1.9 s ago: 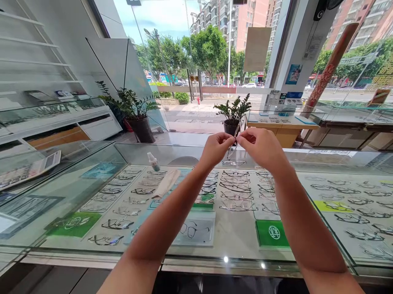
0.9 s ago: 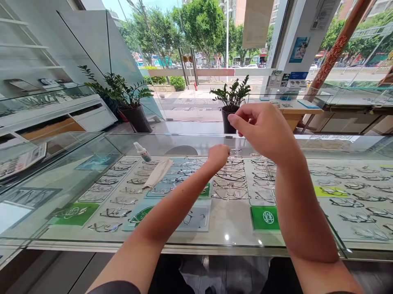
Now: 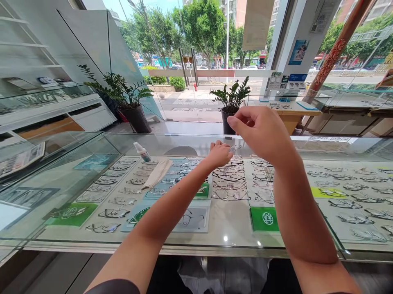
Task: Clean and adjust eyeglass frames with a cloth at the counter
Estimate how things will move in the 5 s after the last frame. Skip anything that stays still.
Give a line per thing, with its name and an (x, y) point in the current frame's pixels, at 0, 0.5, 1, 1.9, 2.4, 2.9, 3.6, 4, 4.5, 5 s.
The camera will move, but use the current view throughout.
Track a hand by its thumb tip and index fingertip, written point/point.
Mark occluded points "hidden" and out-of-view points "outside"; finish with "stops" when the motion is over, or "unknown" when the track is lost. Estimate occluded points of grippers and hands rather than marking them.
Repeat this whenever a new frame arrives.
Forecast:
thin metal-framed eyeglasses: (232, 149) (232, 125) (228, 153) (211, 152) (208, 150) (211, 151) (216, 155) (220, 156) (220, 160) (228, 157)
left hand: (231, 152)/(231, 155) (219, 130)/(233, 122) (220, 161)/(225, 156) (213, 153)/(211, 156) (210, 152)/(208, 153) (213, 155)/(213, 158) (217, 158)/(216, 160) (221, 163)/(219, 165) (221, 164)/(216, 161) (198, 148)/(194, 146)
right hand: (229, 119)/(237, 133) (237, 124)/(242, 138) (227, 156)/(232, 161) (232, 158)/(234, 163) (227, 163)/(229, 171) (225, 166)/(224, 148) (230, 159)/(228, 149) (219, 168)/(218, 159) (219, 170)/(216, 163) (225, 163)/(223, 167)

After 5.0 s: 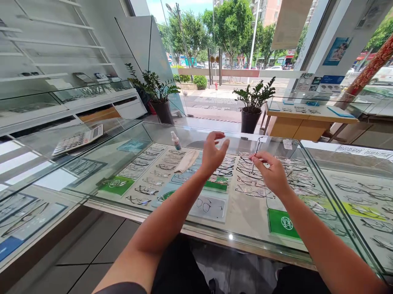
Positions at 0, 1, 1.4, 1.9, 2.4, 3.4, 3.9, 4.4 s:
thin metal-framed eyeglasses: (257, 153) (262, 151) (262, 148) (252, 153) (247, 154) (263, 152) (261, 149) (261, 149)
small spray bottle: (176, 141) (184, 132) (225, 146) (236, 156) (238, 158) (239, 155) (178, 133) (173, 138)
left hand: (227, 141)/(223, 138) (191, 132)/(190, 131) (220, 127)/(229, 150) (240, 144)/(241, 157) (242, 145)/(243, 158) (243, 148)/(241, 160) (184, 135)/(181, 133) (181, 139)/(172, 135)
right hand: (253, 157)/(250, 162) (261, 152)/(257, 156) (260, 152)/(256, 156) (254, 157)/(249, 163) (250, 160)/(246, 166) (262, 152)/(259, 156) (266, 154)/(264, 159) (269, 152)/(268, 159)

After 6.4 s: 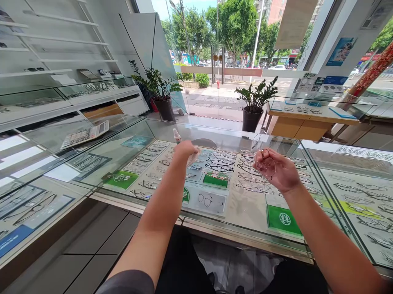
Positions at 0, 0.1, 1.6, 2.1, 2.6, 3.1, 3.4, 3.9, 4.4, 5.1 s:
thin metal-framed eyeglasses: (259, 150) (259, 150) (261, 148) (263, 147) (260, 144) (252, 149) (251, 150) (251, 149) (251, 151) (249, 153)
beige cleaning cloth: hidden (193, 155) (196, 139) (240, 157) (242, 156) (248, 154) (246, 155) (244, 155) (247, 153) (243, 156)
right hand: (268, 152)/(267, 157) (268, 152)/(268, 157) (266, 153)/(265, 158) (267, 152)/(266, 158) (261, 152)/(258, 156) (253, 156)/(250, 161) (252, 156)/(250, 161) (251, 158)/(250, 164) (252, 158)/(250, 162) (248, 161)/(246, 164)

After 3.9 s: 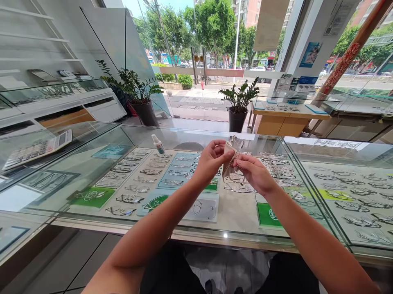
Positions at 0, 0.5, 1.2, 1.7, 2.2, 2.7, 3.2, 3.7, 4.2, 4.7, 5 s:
left hand: (235, 151)/(227, 145) (237, 153)/(235, 151) (235, 152)/(232, 154) (232, 153)/(235, 150) (239, 156)/(231, 154) (229, 150)/(233, 155) (231, 148)/(230, 158) (234, 160)/(234, 152) (230, 148)/(235, 152) (235, 153)/(231, 152) (228, 146)/(231, 152)

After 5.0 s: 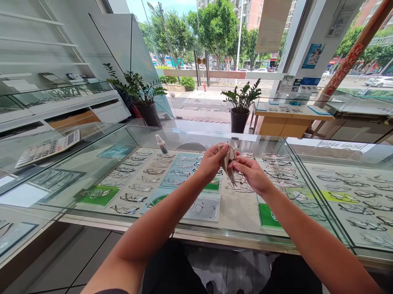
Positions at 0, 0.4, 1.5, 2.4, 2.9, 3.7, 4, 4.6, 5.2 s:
thin metal-framed eyeglasses: (232, 156) (244, 151) (245, 150) (244, 150) (243, 151) (240, 152) (245, 149) (240, 152) (245, 150)
beige cleaning cloth: (229, 163) (231, 164) (237, 171) (236, 170) (234, 171) (233, 171) (235, 171) stops
left hand: (230, 145)/(232, 152) (232, 146)/(235, 149) (243, 161)/(247, 163) (246, 166)/(244, 162) (241, 156)/(241, 160) (244, 165)/(243, 154) (244, 165)/(246, 159) (244, 158)/(242, 158) (241, 157)/(246, 158)
right hand: (233, 162)/(230, 167) (248, 151)/(244, 154) (247, 150)/(244, 152) (247, 150)/(244, 153) (245, 151)/(240, 152) (241, 153)/(238, 154) (246, 151)/(242, 152) (241, 154)/(236, 152) (244, 151)/(240, 151)

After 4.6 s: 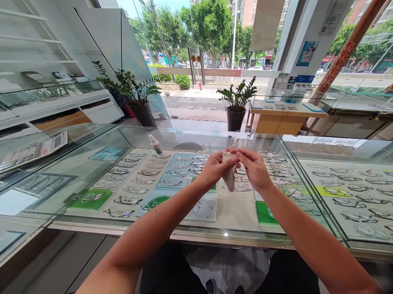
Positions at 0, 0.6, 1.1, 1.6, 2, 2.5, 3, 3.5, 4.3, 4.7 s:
thin metal-framed eyeglasses: (236, 151) (240, 149) (237, 149) (236, 152) (247, 147) (250, 146) (275, 133) (259, 137) (238, 148) (249, 109)
beige cleaning cloth: (229, 171) (231, 172) (228, 170) (232, 172) (228, 160) (244, 164) (243, 200) (232, 216) (236, 218) (236, 218)
left hand: (240, 157)/(238, 157) (237, 156)/(242, 157) (242, 163)/(241, 156) (236, 152)/(240, 158) (224, 143)/(227, 145) (242, 161)/(248, 150) (252, 175)/(258, 186) (258, 209)/(256, 207) (241, 158)/(232, 122) (254, 122)/(239, 87)
right hand: (237, 153)/(231, 151) (240, 149)/(235, 150) (238, 150)/(233, 152) (238, 151)/(233, 150) (246, 146)/(243, 147) (247, 148)/(243, 151) (262, 138)/(258, 143) (258, 141)/(253, 144) (248, 145)/(249, 154) (266, 104)/(262, 116)

